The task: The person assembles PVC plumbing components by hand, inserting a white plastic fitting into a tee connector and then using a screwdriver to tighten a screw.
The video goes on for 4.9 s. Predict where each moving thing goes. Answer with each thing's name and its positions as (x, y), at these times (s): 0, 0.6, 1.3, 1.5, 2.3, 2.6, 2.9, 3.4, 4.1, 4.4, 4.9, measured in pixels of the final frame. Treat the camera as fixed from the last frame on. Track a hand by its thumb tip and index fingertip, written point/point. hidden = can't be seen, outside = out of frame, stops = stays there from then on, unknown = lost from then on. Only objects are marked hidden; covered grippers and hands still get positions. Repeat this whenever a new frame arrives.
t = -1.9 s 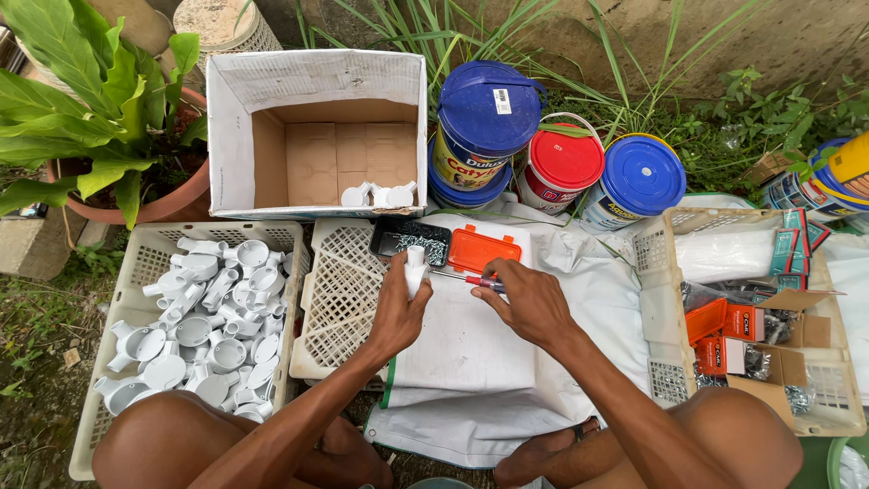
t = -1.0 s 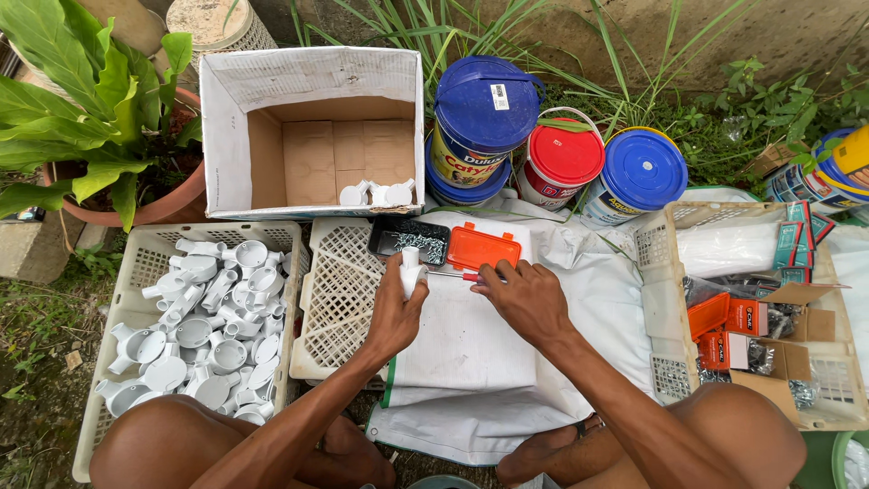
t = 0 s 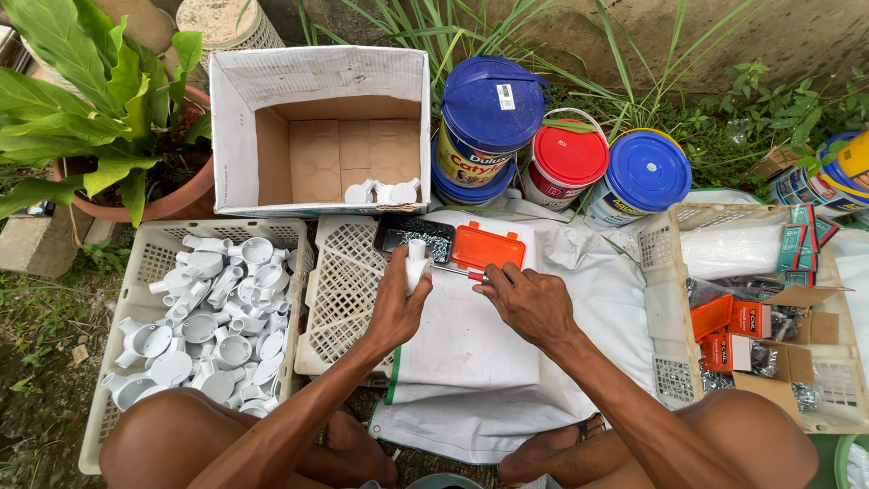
white PVC junction box: (417, 265) (423, 273) (418, 269) (414, 268) (422, 284) (412, 286) (426, 294) (406, 301) (398, 309) (401, 306) (423, 292)
red and blue screwdriver: (475, 276) (477, 291) (477, 278) (473, 279) (479, 295) (486, 294) (477, 301) (459, 301) (458, 290) stops
left hand: (425, 278)/(418, 252) (431, 285)/(429, 261) (428, 280)/(422, 256) (422, 278)/(417, 255) (431, 295)/(425, 269) (420, 307)/(401, 267) (423, 300)/(419, 267) (412, 294)/(409, 277) (400, 299)/(397, 287) (400, 297)/(398, 283) (429, 284)/(428, 272)
right hand: (481, 285)/(491, 272) (481, 289)/(487, 315) (483, 285)/(492, 272) (477, 289)/(487, 280) (480, 294)/(486, 316) (490, 300)/(497, 303) (485, 308)/(484, 298) (457, 303)/(462, 288) (437, 243)/(444, 244) (436, 246)/(442, 248) (448, 260)/(447, 255)

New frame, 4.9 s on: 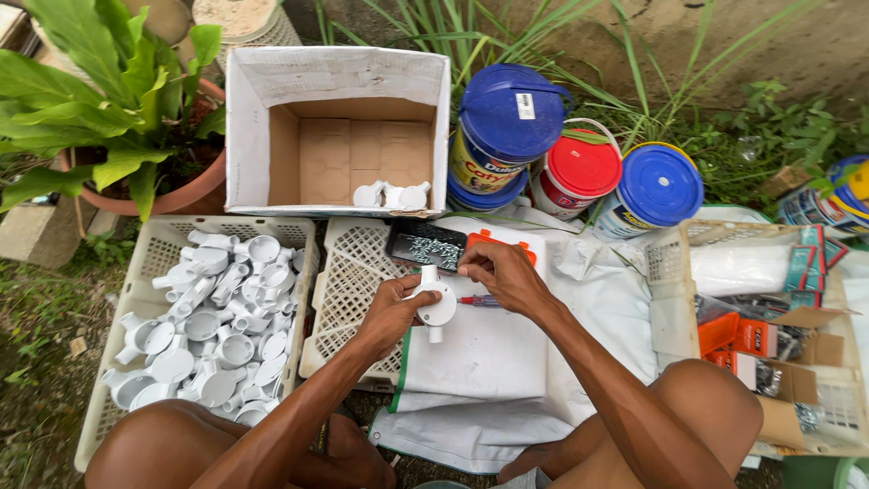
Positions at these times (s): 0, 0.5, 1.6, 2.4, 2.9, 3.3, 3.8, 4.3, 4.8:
white PVC junction box: (434, 303) (466, 308) (464, 301) (461, 301) (435, 290) (438, 281) stops
red and blue screwdriver: (472, 300) hidden hidden hidden (474, 301) (493, 299) (509, 294) (506, 295) (502, 298)
small metal screw: (459, 269) (487, 298) (482, 307) (476, 294) hidden hidden hidden hidden hidden
left hand: (442, 295)/(440, 282) (479, 304)/(472, 282) (481, 313)/(477, 284) (474, 297)/(464, 273) (450, 289)/(438, 266) (451, 286)/(439, 261) (457, 290)/(444, 263) (459, 291)/(444, 263) (452, 288)/(438, 262)
right hand: (462, 271)/(461, 266) (496, 304)/(489, 293) (486, 310)/(486, 300) (480, 291)/(484, 282) (495, 308)/(493, 301) (512, 310)/(508, 299) (520, 302)/(523, 295) (515, 305)/(520, 295) (508, 307)/(514, 296)

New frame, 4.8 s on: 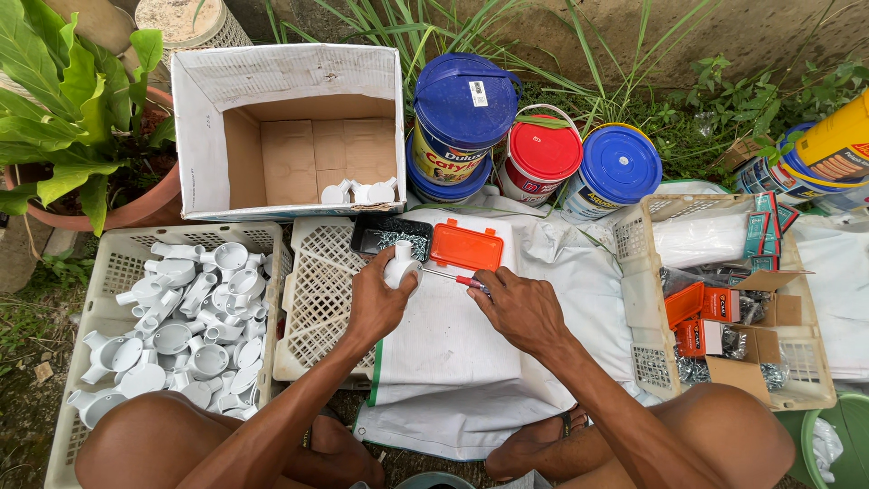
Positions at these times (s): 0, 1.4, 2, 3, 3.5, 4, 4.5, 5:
right hand: (472, 289)/(477, 278) (473, 276)/(469, 308) (460, 282)/(469, 269) (459, 285)/(470, 286) (468, 286)/(477, 275) (459, 284)/(469, 296) (466, 282)/(471, 267) (465, 286)/(464, 309)

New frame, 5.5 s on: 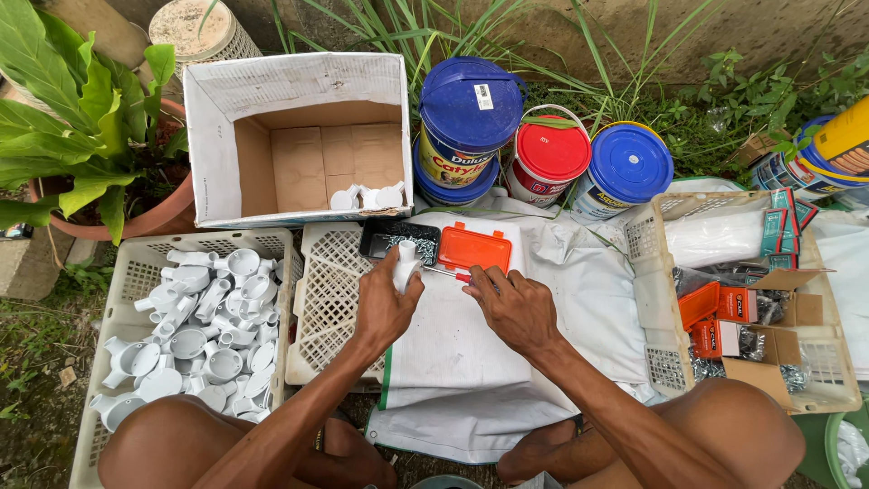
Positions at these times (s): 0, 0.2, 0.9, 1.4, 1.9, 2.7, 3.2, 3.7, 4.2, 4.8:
white PVC junction box: (406, 266) (405, 270) (409, 272) (405, 276) (403, 277) (384, 273) (354, 211) (332, 161) (369, 171) (369, 175)
red and blue screwdriver: (463, 277) (461, 281) (468, 282) (461, 286) (459, 287) (452, 295) (442, 309) (448, 302) stops
left hand: (420, 276)/(402, 247) (416, 280)/(401, 250) (422, 280)/(406, 254) (418, 285)/(401, 258) (416, 286)/(399, 259) (398, 278)/(383, 256) (344, 197)/(347, 197) (332, 160)/(339, 169) (362, 167)/(361, 167) (331, 189)/(340, 184)
right hand: (470, 285)/(474, 270) (464, 286)/(472, 287) (471, 293)/(471, 277) (463, 288)/(466, 289) (465, 284)/(467, 299) (468, 298)/(464, 292) (459, 319)/(453, 305) (459, 317)/(454, 289) stops

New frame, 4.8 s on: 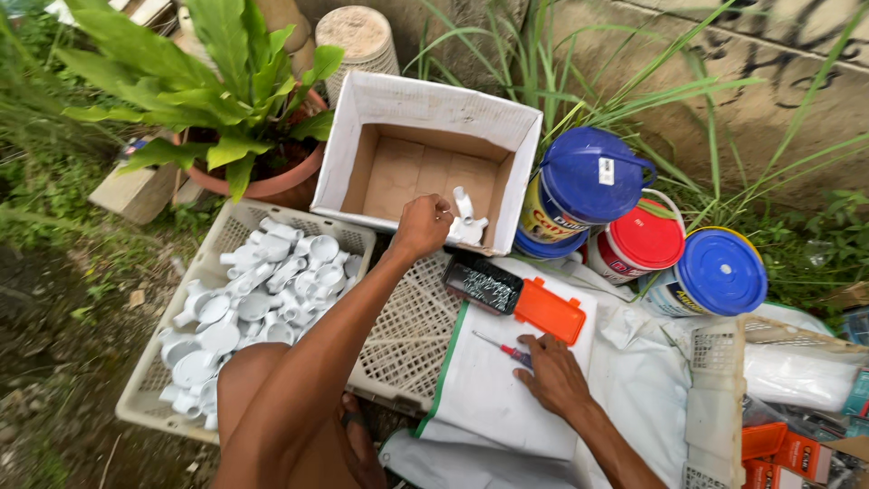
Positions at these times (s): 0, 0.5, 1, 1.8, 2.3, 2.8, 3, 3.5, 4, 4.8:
white PVC junction box: hidden hidden hidden hidden (343, 269) (461, 341) (478, 354) stops
left hand: (440, 214)/(447, 210) (433, 293)/(428, 291) (319, 305)/(307, 303) (335, 293)/(327, 298) (337, 293)/(332, 288) (434, 347)/(438, 338) (447, 358)/(456, 347) (446, 359)/(447, 329) (365, 301)/(370, 313) (319, 342)/(325, 337)
right hand: (516, 370)/(521, 341) (525, 369)/(533, 335) (504, 427)/(528, 432) (494, 439)/(516, 433) (488, 430)/(505, 422) (537, 417)/(549, 409) (549, 419)/(559, 411) (542, 415)/(551, 404) (532, 447)/(556, 451) (506, 412)/(524, 420)

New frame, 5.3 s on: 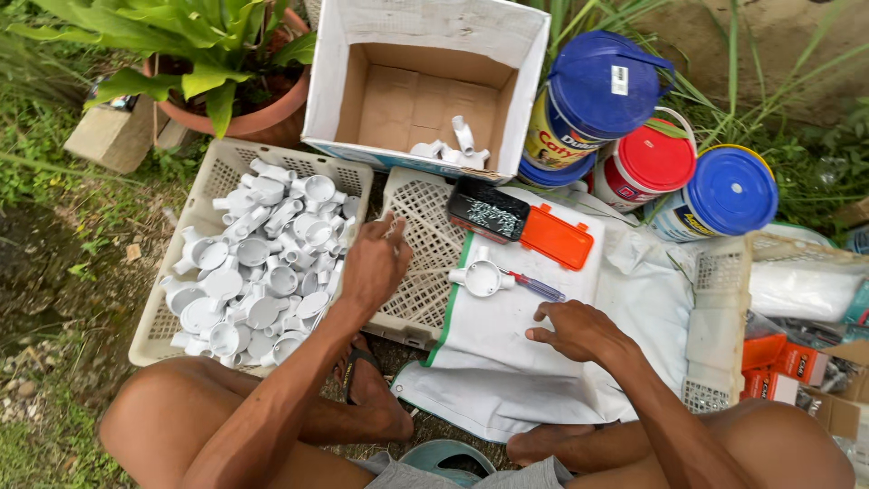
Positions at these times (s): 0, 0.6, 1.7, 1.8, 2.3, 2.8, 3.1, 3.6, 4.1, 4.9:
white PVC junction box: (482, 278) (492, 282) (490, 287) (489, 286) (488, 288) (488, 287) (486, 286) (501, 281) (507, 282) (505, 267)
round white plastic lid: hidden (482, 279) (486, 291) (485, 290) (486, 290) (486, 289) (484, 289) (497, 281) (504, 283) (508, 272)
left hand: (397, 247)/(403, 225) (481, 294)/(495, 283) (487, 309)/(489, 275) (487, 309)/(489, 276) (488, 309)/(486, 277) (487, 308)/(485, 273) (487, 310)/(484, 270) (498, 302)/(502, 260) (505, 304)/(511, 263) (511, 271)/(505, 265)
right hand: (533, 332)/(540, 321) (547, 323)/(548, 311) (513, 297)/(508, 282) (511, 295)/(507, 282) (507, 294)/(507, 281) (508, 294)/(508, 281) (502, 288)/(504, 281) (508, 276)/(511, 269) (511, 278)/(509, 273) (512, 265)/(505, 271)

